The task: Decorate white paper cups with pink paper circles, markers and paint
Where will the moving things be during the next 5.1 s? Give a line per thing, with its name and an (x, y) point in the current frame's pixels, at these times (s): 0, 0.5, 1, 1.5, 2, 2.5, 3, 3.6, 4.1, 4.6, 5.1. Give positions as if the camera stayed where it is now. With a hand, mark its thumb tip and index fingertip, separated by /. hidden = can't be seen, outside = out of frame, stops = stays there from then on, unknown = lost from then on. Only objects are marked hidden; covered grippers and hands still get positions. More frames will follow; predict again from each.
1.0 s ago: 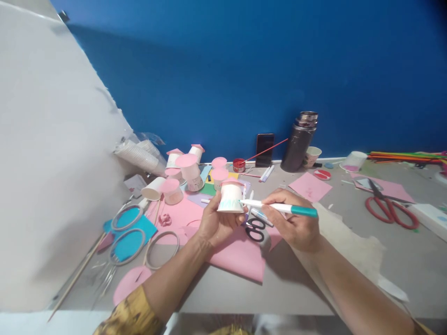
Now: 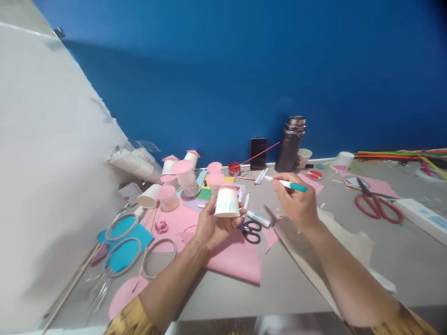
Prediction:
decorated white paper cup with pink conical roof: (227, 201) (223, 195) (217, 192) (216, 190) (218, 192) (219, 193) stops
white marker with teal cap: (286, 184) (281, 192) (276, 198) stops
left hand: (216, 193)/(235, 195) (217, 193)/(225, 187) (211, 190)/(219, 186) (212, 191)/(219, 186) (213, 192)/(219, 186) (214, 194)/(222, 189) (214, 192)/(229, 190) (214, 191)/(229, 189) (213, 190)/(226, 189) stops
right hand: (275, 181)/(274, 182) (290, 195)/(280, 187) (287, 197)/(281, 194) (248, 195)/(248, 198) (270, 177)/(267, 180) (271, 178)/(270, 181) (266, 181)/(264, 184) (270, 180)/(269, 183) (278, 178)/(277, 181) (270, 183)/(269, 186) (282, 177)/(283, 182)

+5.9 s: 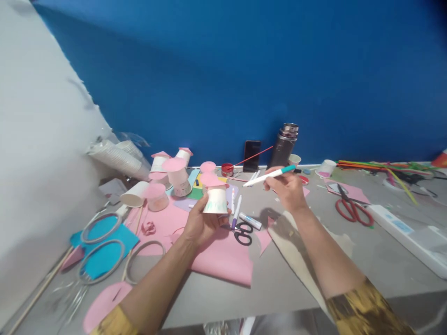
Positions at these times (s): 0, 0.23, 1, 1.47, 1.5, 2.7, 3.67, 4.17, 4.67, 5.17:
decorated white paper cup with pink conical roof: (217, 199) (218, 200) (218, 200) (218, 199) (218, 201) (216, 199) (209, 192) stops
white marker with teal cap: (270, 176) (253, 199) (250, 205) (250, 203) (250, 204) (267, 183) (263, 202) stops
long red paintbrush: (253, 156) (253, 156) (253, 156) (253, 156) (253, 156) (253, 156) (253, 156) (253, 156) (246, 147) (243, 150)
left hand: (210, 192)/(223, 191) (213, 193)/(224, 193) (215, 195)/(221, 194) (211, 194)/(221, 194) (211, 193)/(221, 194) (208, 193)/(221, 193) (202, 191)/(209, 187) stops
right hand: (265, 178)/(264, 174) (247, 199)/(247, 200) (243, 205)/(241, 209) (245, 202)/(245, 204) (244, 203)/(244, 206) (267, 187)/(261, 179) (255, 161)/(257, 163) unknown

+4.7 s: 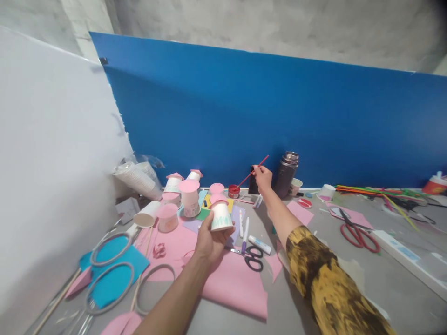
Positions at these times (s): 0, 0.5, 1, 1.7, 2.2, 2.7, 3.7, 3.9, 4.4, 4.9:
long red paintbrush: (253, 171) (251, 174) (255, 173) (287, 202) (287, 203) (289, 203) (290, 205) (288, 206) (290, 205) (292, 204)
left hand: (215, 212)/(221, 210) (215, 212)/(221, 210) (214, 212)/(220, 210) (218, 212)/(227, 209) (217, 213)/(231, 212) (219, 212)/(231, 212) (221, 213)/(228, 210) (221, 213)/(228, 210) (222, 213)/(229, 213) (235, 223)/(231, 214)
right hand: (252, 166)/(252, 169) (247, 172)/(246, 177) (253, 170)/(253, 174) (288, 197)/(282, 202) (285, 201)/(279, 204) (286, 200)/(281, 205) (284, 203)/(278, 206) (282, 204)/(276, 207) (282, 205)/(276, 207) (285, 201)/(280, 204)

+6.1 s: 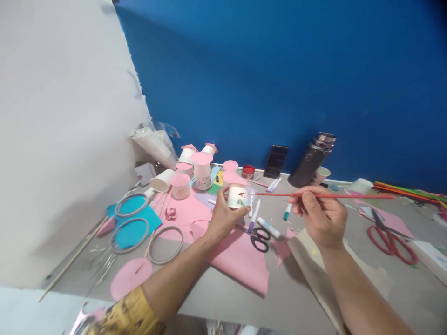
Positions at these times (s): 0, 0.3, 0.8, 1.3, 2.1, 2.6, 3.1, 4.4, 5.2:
decorated white paper cup with pink conical roof: (237, 194) (238, 193) (238, 196) (240, 196) (242, 197) (242, 198) (240, 194) (234, 185) (240, 183)
long red paintbrush: (319, 195) (316, 197) (312, 198) (312, 196) (319, 195) (308, 198) (322, 187) (308, 189) (310, 188)
left hand: (250, 206)/(230, 187) (250, 207)/(230, 187) (245, 211)/(229, 184) (245, 212)/(231, 184) (243, 212)/(230, 181) (243, 212)/(231, 181) (244, 210)/(225, 179) (222, 185)/(232, 183) (235, 190)/(230, 192)
right hand: (304, 193)/(295, 195) (301, 194)/(293, 196) (299, 195)/(290, 197) (300, 193)/(292, 195) (306, 191)/(298, 193) (294, 194)/(288, 196) (323, 183)/(313, 187) (311, 183)/(302, 187) (308, 185)/(300, 187)

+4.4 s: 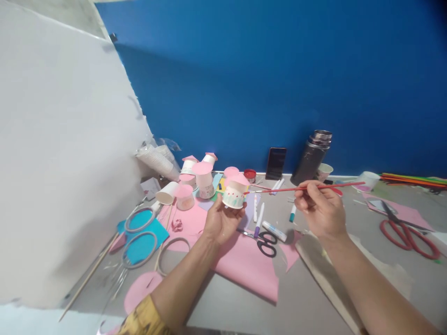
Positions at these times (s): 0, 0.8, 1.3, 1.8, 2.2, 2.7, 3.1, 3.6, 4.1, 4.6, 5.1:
decorated white paper cup with pink conical roof: (235, 191) (240, 189) (241, 189) (233, 188) (228, 185) (229, 183) (228, 185) (239, 196) (238, 193) (240, 189) (211, 201)
long red paintbrush: (305, 189) (307, 188) (312, 187) (292, 181) (283, 166) (258, 150) stops
left hand: (224, 192)/(233, 190) (236, 196)/(231, 199) (235, 197)/(232, 198) (226, 195)/(227, 193) (221, 192)/(223, 190) (219, 191)/(222, 189) (217, 191)/(223, 192) (232, 194)/(243, 194) (233, 198)/(240, 194) (232, 194)/(234, 197) (214, 223)/(206, 206)
right hand: (308, 183)/(301, 187) (305, 185)/(298, 187) (311, 183)/(304, 186) (301, 174)/(299, 180) (282, 159)/(279, 165) (250, 150)/(253, 148) (258, 153)/(257, 155) (274, 206)/(274, 212) (261, 216)/(264, 221) (245, 209)/(249, 210) (218, 221)/(226, 224)

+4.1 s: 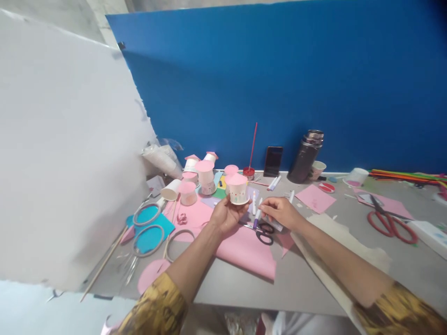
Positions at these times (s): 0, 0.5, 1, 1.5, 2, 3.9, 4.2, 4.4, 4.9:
decorated white paper cup with pink conical roof: (238, 189) (240, 185) (215, 195) (181, 198) (128, 225) hidden hidden (171, 188) (171, 188)
plain white paper cup: (172, 190) (172, 190) (172, 190) (172, 190) (172, 190) (263, 215) (263, 215) (261, 213) (235, 208)
left hand: (234, 194)/(240, 190) (232, 189)/(235, 192) (218, 214)/(209, 200) (190, 217)/(185, 203) (138, 237)/(136, 223) unknown
right hand: (259, 209)/(262, 214) (245, 202)/(249, 203) (221, 211)/(228, 215) (216, 230)/(218, 231) (171, 190)/(174, 190) (270, 206)/(270, 209) (270, 207)/(271, 210) (268, 210)/(268, 209) (260, 218)/(257, 219)

